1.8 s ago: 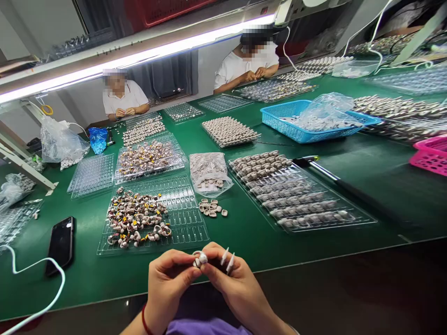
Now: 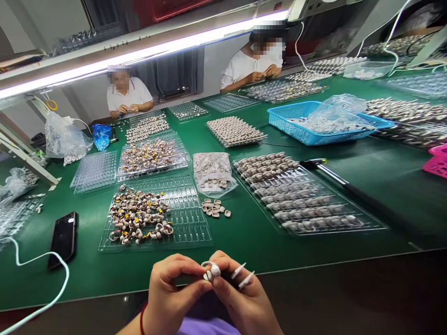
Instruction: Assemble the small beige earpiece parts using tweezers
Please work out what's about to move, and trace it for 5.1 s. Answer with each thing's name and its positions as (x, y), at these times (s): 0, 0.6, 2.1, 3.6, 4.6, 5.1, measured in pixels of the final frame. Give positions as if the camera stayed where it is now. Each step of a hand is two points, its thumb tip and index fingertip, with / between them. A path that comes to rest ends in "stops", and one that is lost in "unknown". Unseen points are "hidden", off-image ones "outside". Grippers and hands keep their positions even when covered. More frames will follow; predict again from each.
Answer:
white-tipped tweezers: (240, 278) (238, 278) (241, 291) (234, 315) (227, 282) (226, 284)
beige clip earpiece: (211, 271) (210, 272) (204, 277) (208, 296) stops
left hand: (211, 283)/(209, 276) (210, 285)/(208, 275) (204, 273)/(200, 264) (213, 293)/(206, 289) (213, 293)/(203, 285) (216, 297)/(203, 283)
right hand: (212, 275)/(209, 279) (210, 276)/(209, 284) (212, 273)/(213, 268) (212, 290)/(212, 296) (230, 280)/(221, 290) (233, 284)/(229, 291)

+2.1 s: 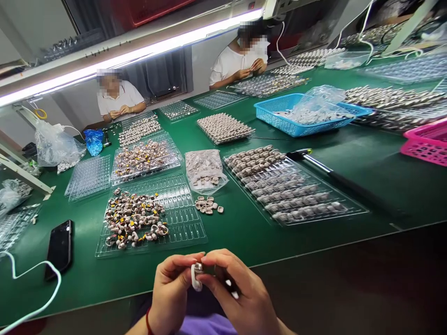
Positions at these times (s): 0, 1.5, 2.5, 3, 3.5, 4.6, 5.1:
white-tipped tweezers: (231, 288) (226, 311) (219, 279) (219, 281) (218, 279) (212, 282) (230, 305)
beige clip earpiece: (196, 276) (201, 295) (202, 294) (203, 295) (204, 296) (204, 298) (201, 292)
left hand: (196, 273)/(192, 263) (206, 291)/(199, 288) (206, 291)/(196, 284) (209, 295)/(197, 282) (209, 295)/(196, 283) (209, 294)/(208, 279) (207, 292)/(202, 281)
right hand: (204, 272)/(203, 267) (205, 288)/(204, 295) (221, 278)/(213, 288) (226, 281)/(222, 288) (228, 284)/(225, 288) (231, 286)/(229, 296) (215, 293)/(206, 285)

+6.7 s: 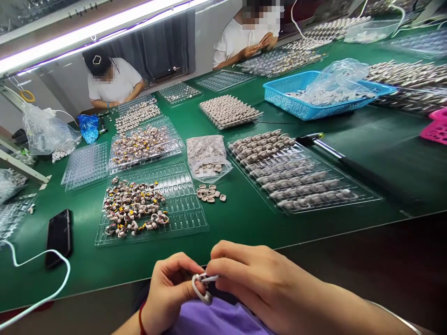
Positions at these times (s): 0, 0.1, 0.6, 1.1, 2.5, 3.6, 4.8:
white-tipped tweezers: (212, 278) (213, 278) (209, 278) (227, 273) (217, 281) (217, 285) (233, 302)
beige clip earpiece: (201, 288) (201, 289) (199, 287) (200, 289) (204, 296) stops
left hand: (207, 289)/(201, 277) (207, 289)/(202, 277) (204, 286)/(201, 276) (203, 285)/(203, 277) (210, 292)/(210, 281) (212, 291)/(211, 283) (209, 296)/(190, 269)
right hand: (220, 275)/(212, 287) (222, 275)/(217, 289) (217, 272)/(212, 282) (221, 282)/(206, 268) (231, 281)/(225, 289) (244, 286)/(223, 291) (221, 290)/(197, 287)

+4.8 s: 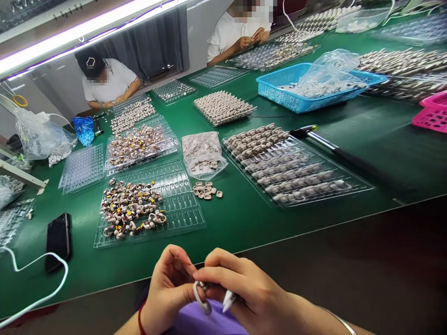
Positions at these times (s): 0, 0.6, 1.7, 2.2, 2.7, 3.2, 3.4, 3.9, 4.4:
white-tipped tweezers: (229, 299) (231, 297) (231, 292) (226, 295) (229, 284) (282, 159) (293, 134) (289, 142) hidden
beige clip earpiece: (202, 296) (204, 292) (217, 291) (203, 283) (196, 273) (256, 171) (280, 136) (276, 146) hidden
left hand: (206, 294)/(187, 268) (204, 287)/(187, 271) (217, 298)/(218, 263) (208, 303)/(188, 268) (194, 262)/(195, 276) (165, 242)/(169, 237) (153, 240)/(156, 237) (152, 232)/(154, 230) (116, 181)/(113, 176)
right hand: (217, 287)/(193, 286) (217, 284)/(194, 274) (212, 291)/(199, 285) (206, 276)/(190, 262) (205, 276)/(186, 256) (250, 170)/(253, 171) (276, 137)/(279, 134) (273, 141)/(278, 147) (223, 191)/(217, 185)

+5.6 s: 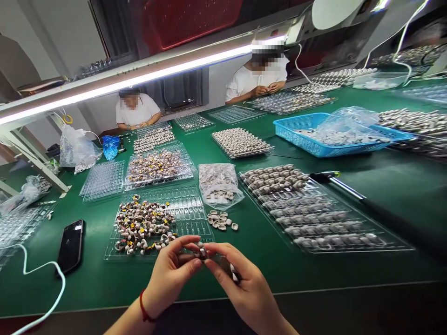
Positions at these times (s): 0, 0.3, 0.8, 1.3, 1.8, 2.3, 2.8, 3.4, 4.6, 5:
white-tipped tweezers: (234, 274) (243, 270) (244, 286) (254, 274) (252, 279) (248, 281) (250, 286) (255, 299) (251, 297) (252, 276)
beige clip earpiece: (201, 253) (206, 259) (211, 269) (217, 266) (217, 267) (212, 273) (208, 270) (211, 274) (210, 276) (210, 260)
left hand: (206, 262)/(201, 241) (213, 277)/(208, 249) (215, 276)/(207, 267) (213, 276)/(210, 264) (210, 272)/(213, 268) (203, 272)/(210, 266) (206, 272)/(210, 264) (208, 279)/(210, 270) (205, 275)/(219, 269) (212, 267)/(214, 261)
right hand: (208, 261)/(201, 251) (215, 263)/(208, 256) (218, 275)/(204, 263) (222, 262)/(217, 262) (225, 268)/(212, 259) (220, 271)/(211, 272) (215, 276)/(216, 273) (220, 277)/(216, 278) (217, 279)/(213, 286) (219, 258)/(213, 261)

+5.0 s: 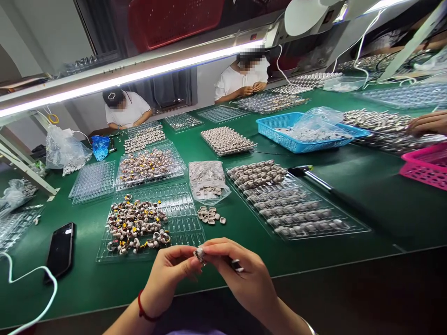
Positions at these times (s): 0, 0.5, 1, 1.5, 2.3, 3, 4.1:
white-tipped tweezers: (237, 266) (231, 272) (227, 273) (221, 272) (226, 263) (224, 261) (219, 259)
beige clip earpiece: (200, 255) (196, 252) (196, 252) (196, 253) (204, 268) (204, 271) (199, 266)
left hand: (201, 261)/(204, 256) (196, 259)/(194, 252) (202, 263)/(197, 257) (200, 262)/(194, 257) (199, 273)/(211, 268) (196, 271)/(211, 267) (198, 273)/(199, 271)
right hand: (208, 252)/(202, 255) (203, 258)/(201, 256) (205, 257)/(199, 257) (204, 258)/(196, 259) (204, 274)/(209, 274) (200, 273)/(205, 269) (191, 266)/(201, 268)

